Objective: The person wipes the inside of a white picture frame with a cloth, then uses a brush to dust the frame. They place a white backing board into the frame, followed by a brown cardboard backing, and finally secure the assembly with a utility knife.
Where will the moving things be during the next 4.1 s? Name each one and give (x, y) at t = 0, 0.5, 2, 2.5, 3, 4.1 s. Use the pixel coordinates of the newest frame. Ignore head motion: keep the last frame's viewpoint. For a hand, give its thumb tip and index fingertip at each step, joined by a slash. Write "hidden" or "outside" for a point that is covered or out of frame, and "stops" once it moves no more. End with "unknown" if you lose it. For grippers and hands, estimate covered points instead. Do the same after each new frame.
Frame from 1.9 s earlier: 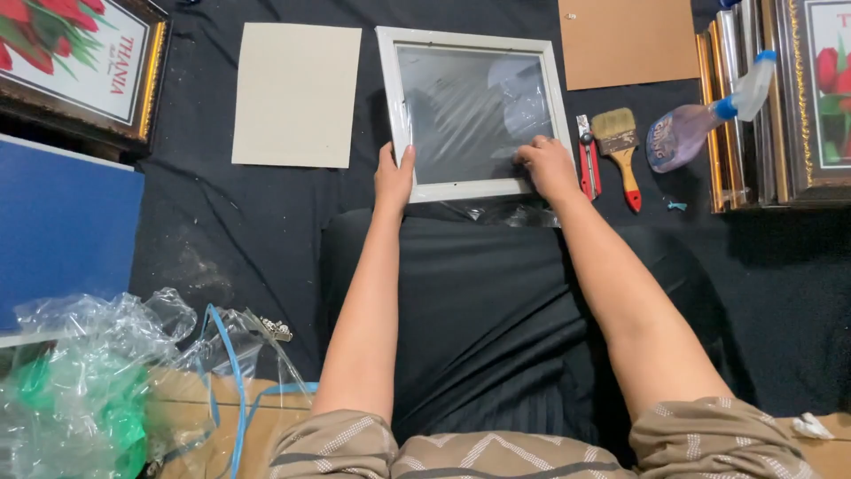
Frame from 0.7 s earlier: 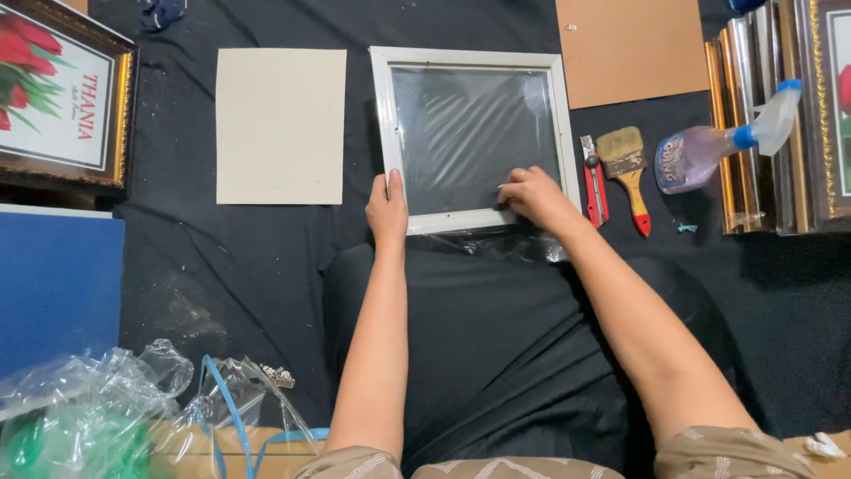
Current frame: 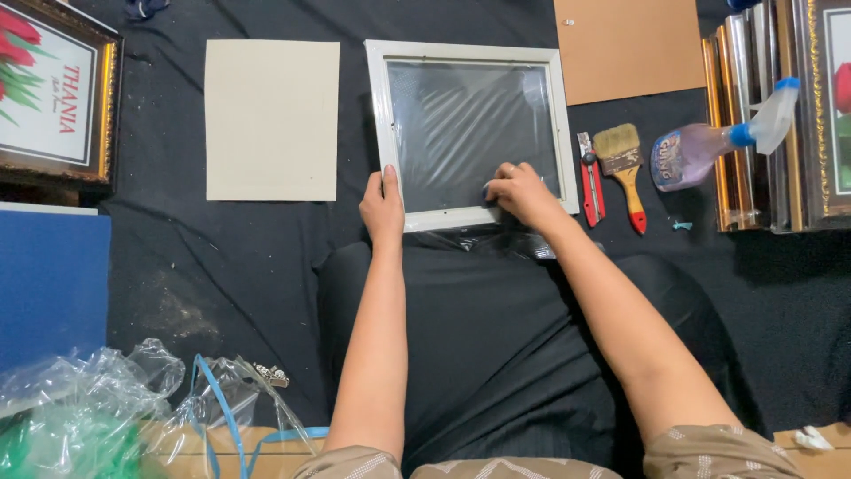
dark blue cloth: (488, 194) (599, 175) (536, 192) (531, 191) (536, 192) (527, 190)
right hand: (501, 200)/(495, 199) (550, 188)/(548, 185) (537, 195)/(537, 187) (530, 193)/(530, 186) (539, 183)/(538, 173) (532, 190)/(525, 184)

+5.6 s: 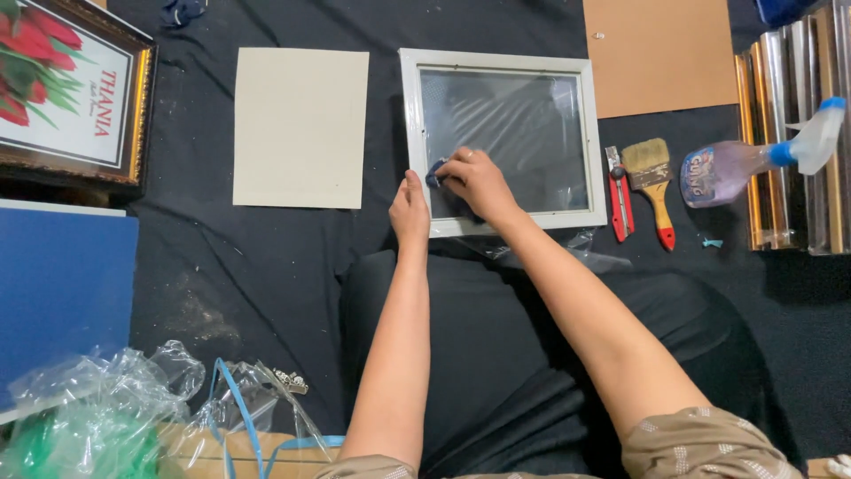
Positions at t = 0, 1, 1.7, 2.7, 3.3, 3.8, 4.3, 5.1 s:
dark blue cloth: (436, 176) (531, 184) (470, 154) (570, 120) (455, 101) (564, 82) (554, 76) (561, 78)
left hand: (409, 169)/(417, 176) (416, 171)/(424, 179) (421, 175)/(424, 190) (436, 171)/(420, 178) stops
right hand: (448, 181)/(443, 176) (536, 174)/(530, 168) (474, 164)/(468, 156) (580, 124)/(579, 114) (466, 107)/(454, 100) (569, 93)/(566, 80) (555, 88)/(556, 76) (558, 94)/(566, 78)

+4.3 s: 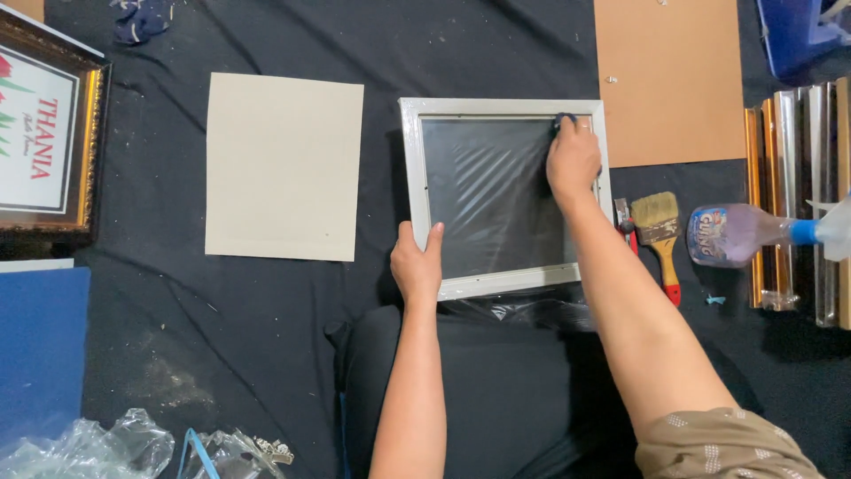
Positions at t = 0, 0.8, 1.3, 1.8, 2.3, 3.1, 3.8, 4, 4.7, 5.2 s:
dark blue cloth: (562, 122) (567, 121) (476, 122) (438, 130) (442, 197) (512, 256) (601, 231) (580, 235) (566, 250) (578, 232)
left hand: (440, 227)/(422, 233) (444, 226)/(423, 227) (443, 227)/(423, 227) (446, 230)/(419, 225) (421, 218)/(426, 230) (422, 226)/(423, 232) (418, 224)/(416, 227) (419, 225)/(415, 227) (415, 223)/(413, 232) (445, 230)/(401, 220)
right hand: (563, 135)/(565, 123) (563, 137)/(572, 121) (474, 139)/(481, 121) (449, 145)/(427, 134) (458, 213)/(432, 203) (529, 272)/(508, 269) (621, 221)/(612, 201) (591, 239)/(581, 229) (579, 254)/(576, 261) (585, 239)/(582, 231)

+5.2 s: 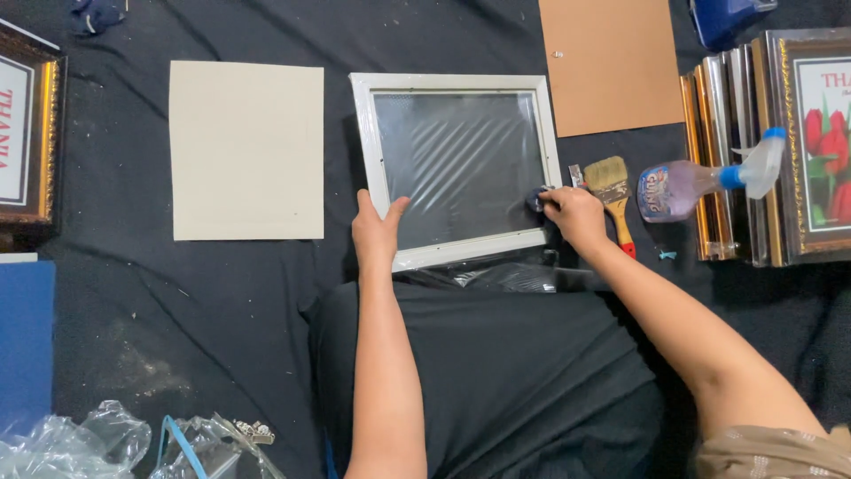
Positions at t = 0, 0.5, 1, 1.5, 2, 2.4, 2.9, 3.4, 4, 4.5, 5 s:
dark blue cloth: (540, 201) (526, 142) (498, 104) (442, 113) (397, 150) (531, 170) (425, 209) (425, 209) (420, 207) (407, 223) (369, 234)
left hand: (408, 197)/(367, 193) (412, 194)/(370, 188) (409, 187)/(372, 187) (401, 190)/(383, 193) (396, 189)/(371, 190) (397, 189)/(380, 194) (395, 196)/(368, 191) (389, 205)/(362, 197) (443, 202)/(405, 183) (407, 225)/(410, 230) (407, 240)/(414, 241)
right hand: (546, 206)/(542, 198) (536, 130)/(534, 123) (496, 108)/(499, 103) (456, 125)/(439, 115) (407, 170)/(394, 153) (529, 191)/(529, 168) (510, 210)/(505, 181) (540, 214)/(565, 193) (548, 202)/(556, 199) (548, 190)/(559, 186) (548, 188)/(555, 185)

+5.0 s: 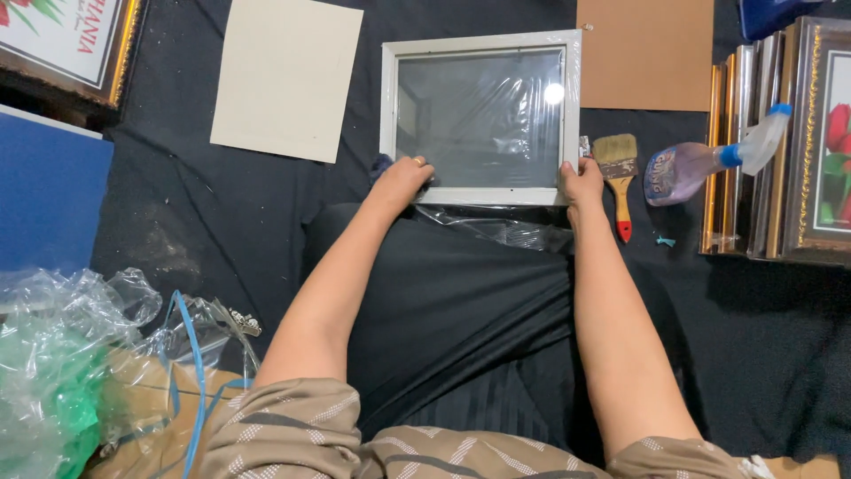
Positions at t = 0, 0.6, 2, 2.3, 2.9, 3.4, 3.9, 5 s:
dark blue cloth: (383, 166) (416, 161) (497, 151) (510, 153) (401, 139) (540, 138) (392, 125) (424, 114)
left hand: (416, 178)/(422, 180) (457, 166)/(459, 171) (530, 177)/(531, 177) (549, 180)/(548, 179) (407, 149)/(404, 146) (540, 155)/(546, 147) (400, 136)/(395, 126) (427, 126)/(430, 118)
right hand: (565, 160)/(573, 160) (563, 159)/(571, 160) (552, 163)/(560, 161) (563, 157)/(561, 161) (564, 154)/(566, 157) (562, 156)/(563, 159) (564, 153)/(565, 156) (571, 141)/(565, 147)

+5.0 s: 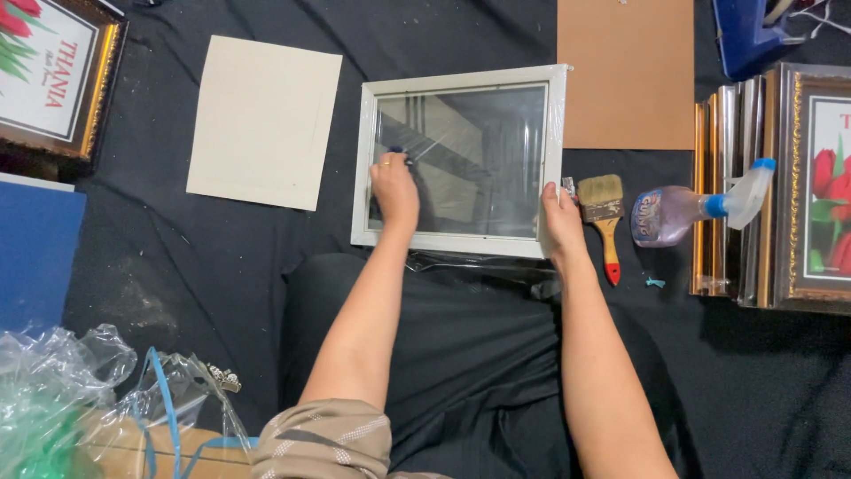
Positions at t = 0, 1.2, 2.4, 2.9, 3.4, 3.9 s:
dark blue cloth: (399, 154) (518, 127) (418, 110) (502, 106) (401, 103) (384, 124)
left hand: (403, 167)/(406, 159) (524, 148)/(527, 131) (413, 129)/(426, 114) (502, 132)/(512, 111) (394, 120)/(404, 101) (375, 135)/(383, 115)

